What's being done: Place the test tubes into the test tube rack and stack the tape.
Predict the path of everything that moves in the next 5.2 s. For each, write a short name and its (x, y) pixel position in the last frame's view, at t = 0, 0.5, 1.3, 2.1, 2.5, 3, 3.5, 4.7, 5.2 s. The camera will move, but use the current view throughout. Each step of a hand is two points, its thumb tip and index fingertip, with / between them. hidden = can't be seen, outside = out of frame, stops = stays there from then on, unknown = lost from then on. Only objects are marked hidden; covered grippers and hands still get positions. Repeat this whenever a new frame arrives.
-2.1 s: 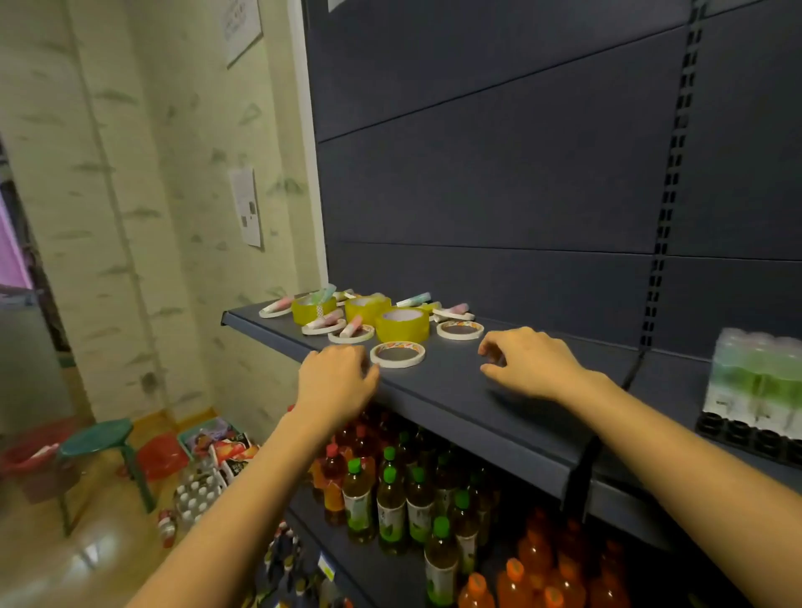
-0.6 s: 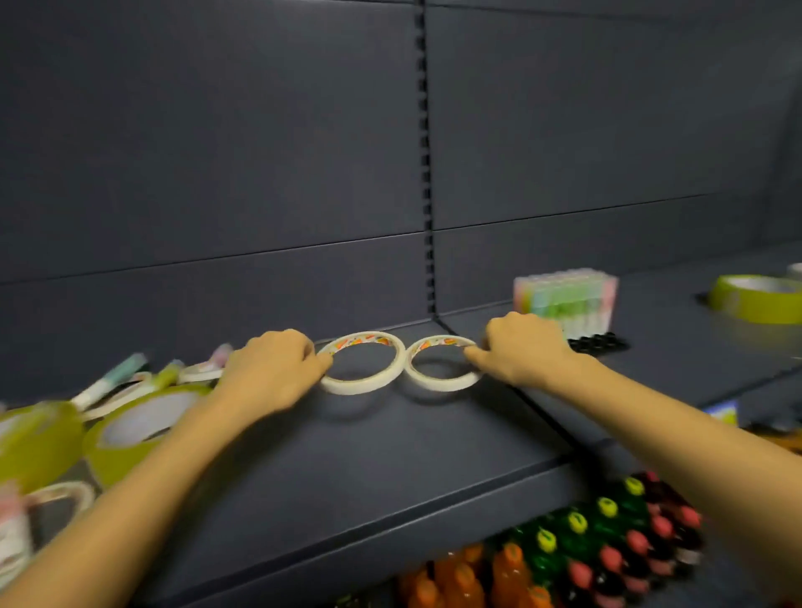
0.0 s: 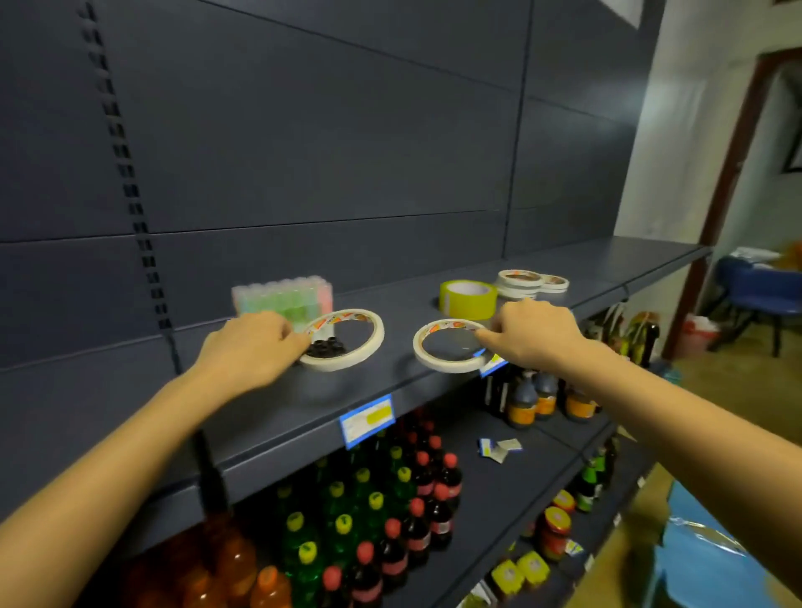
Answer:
thin white tape roll: (341, 340) (522, 297) (547, 250) (556, 268) (558, 269) hidden hidden hidden hidden
thin white tape roll: (452, 345) (610, 313) (571, 274) (549, 280) (549, 280) hidden hidden hidden hidden
left hand: (304, 327)/(273, 356) (494, 288)/(481, 308) (526, 243)/(519, 255) (532, 264)/(527, 268) (520, 251)/(507, 254) (496, 341)/(479, 355) (305, 598)/outside unknown
right hand: (466, 322)/(503, 340) (624, 297)/(650, 319) (583, 264)/(594, 275) (561, 235)/(576, 248) (538, 245)/(536, 249) (500, 305)/(476, 298) (340, 431)/(293, 418) outside outside

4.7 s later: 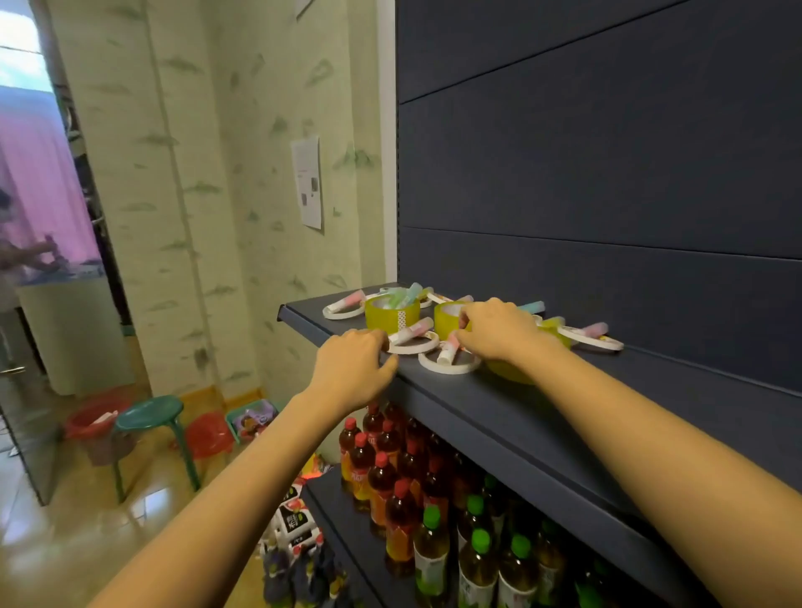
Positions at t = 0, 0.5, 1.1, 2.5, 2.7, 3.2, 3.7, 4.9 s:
pink test tube: (411, 331) (412, 323) (452, 293) outside outside outside outside hidden
pink test tube: (449, 349) (464, 356) (544, 325) outside outside outside outside hidden
left hand: (397, 343)/(385, 343) (418, 312)/(401, 319) (463, 284)/(457, 281) outside outside outside outside (482, 293)/(488, 292)
right hand: (459, 323)/(462, 325) (442, 319)/(466, 296) (539, 294)/(552, 288) unknown

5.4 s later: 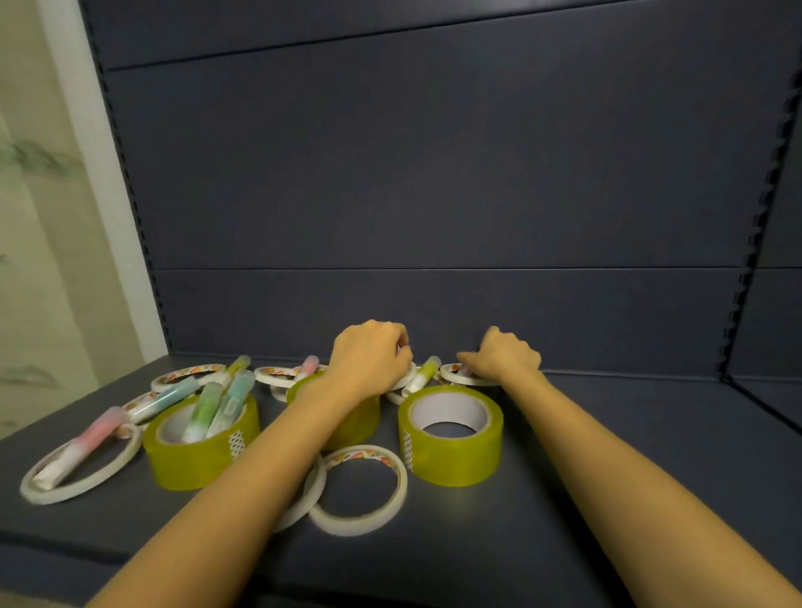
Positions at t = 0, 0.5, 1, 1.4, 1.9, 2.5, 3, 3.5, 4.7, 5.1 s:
yellow test tube: (422, 375) (419, 378) (423, 362) (509, 340) outside outside outside outside hidden hidden
lilac test tube: (465, 370) (470, 325) (519, 322) (610, 347) outside outside outside outside hidden hidden
thin white tape roll: (298, 493) (298, 493) (298, 493) (298, 493) (298, 493) (298, 493) (298, 493) (298, 493) (298, 493) (452, 491)
left hand: (408, 337)/(406, 338) (438, 348)/(421, 348) (439, 332)/(422, 346) (519, 315)/(505, 318) outside outside outside outside (384, 458)/(376, 452) (343, 452)/(329, 447)
right hand: (460, 352)/(488, 342) (468, 307)/(486, 286) (519, 307)/(527, 282) (612, 325)/(615, 306) outside outside outside outside (503, 389)/(511, 381) (486, 396)/(508, 408)

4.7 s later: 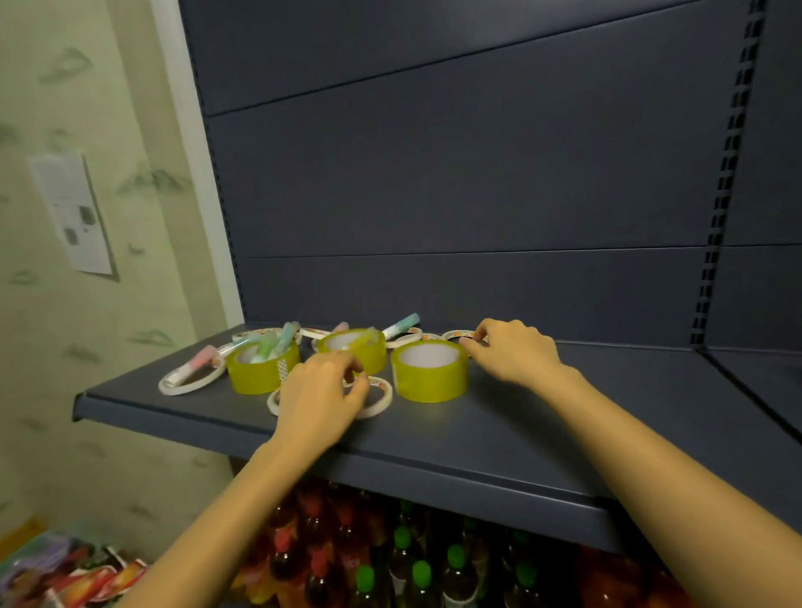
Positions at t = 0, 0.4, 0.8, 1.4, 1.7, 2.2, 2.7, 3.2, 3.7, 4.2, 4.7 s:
thin white tape roll: (281, 401) (341, 394) (412, 385) (550, 368) outside outside outside outside hidden hidden hidden
wide yellow tape roll: (430, 370) (437, 367) (467, 361) (717, 400) outside outside outside outside stops
left hand: (365, 366)/(362, 365) (345, 370)/(339, 370) (370, 359)/(359, 356) (536, 336)/(519, 338) (801, 378)/(771, 383) outside outside outside unknown
right hand: (459, 332)/(475, 333) (456, 343)/(474, 354) (487, 335)/(509, 349) (779, 368)/outside outside outside outside unknown

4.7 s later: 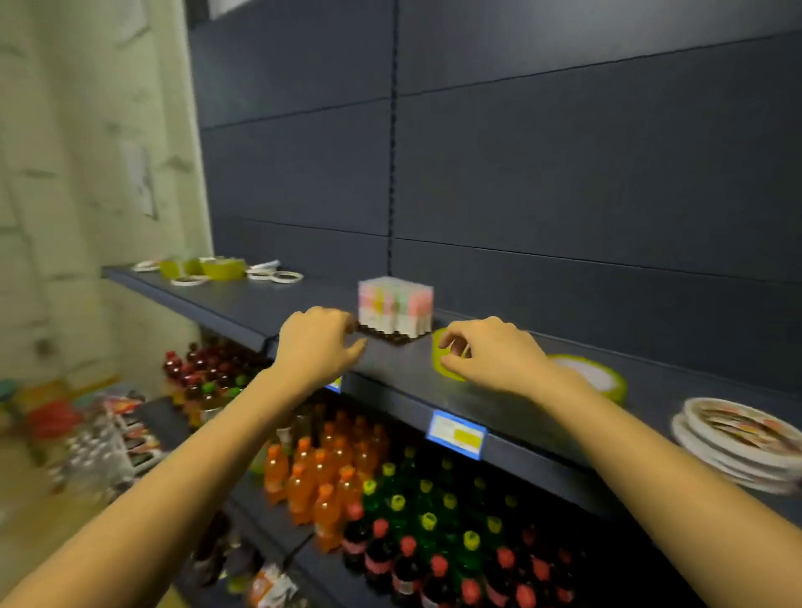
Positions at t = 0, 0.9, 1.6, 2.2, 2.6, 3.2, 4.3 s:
thin white tape roll: (189, 281) (189, 281) (189, 281) (196, 286) (205, 270) (291, 283) (673, 393)
thin white tape roll: (287, 276) (287, 276) (284, 278) (303, 284) (303, 274) (330, 303) outside
left hand: (368, 329)/(352, 326) (126, 304)/(122, 307) (171, 267)/(170, 273) (191, 273)/(172, 278) (197, 263)/(178, 263) (282, 271)/(270, 279) (650, 363)/(607, 363)
right hand: (440, 352)/(434, 343) (200, 299)/(208, 296) (269, 266)/(279, 272) (286, 269)/(303, 275) (288, 260)/(298, 272) (321, 289)/(317, 310) outside

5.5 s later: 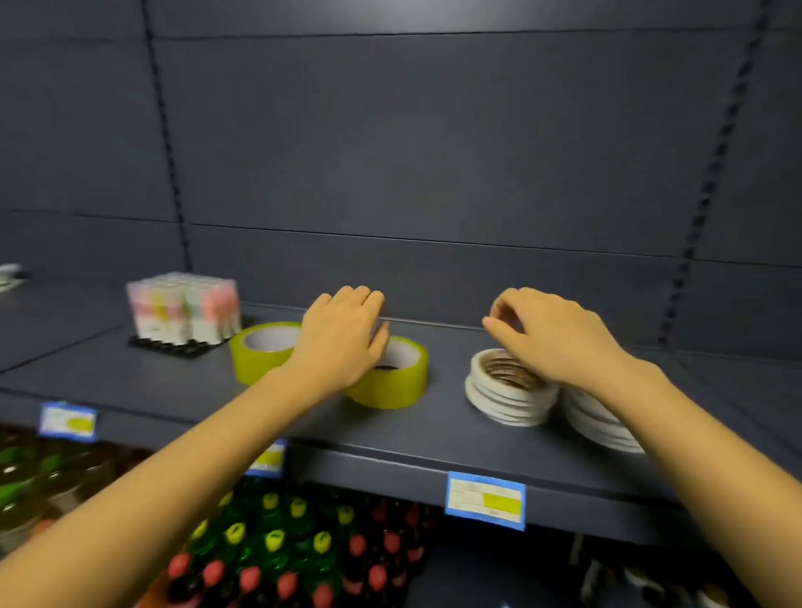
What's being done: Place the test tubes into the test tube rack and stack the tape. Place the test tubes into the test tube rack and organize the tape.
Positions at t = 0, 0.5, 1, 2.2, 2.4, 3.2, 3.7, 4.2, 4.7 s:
yellow test tube: outside outside outside outside outside outside outside outside (24, 334)
left hand: (389, 314)/(377, 305) outside outside outside outside outside outside outside outside
right hand: (483, 310)/(491, 311) (118, 362)/(130, 334) outside outside outside outside outside outside (13, 319)/(33, 307)

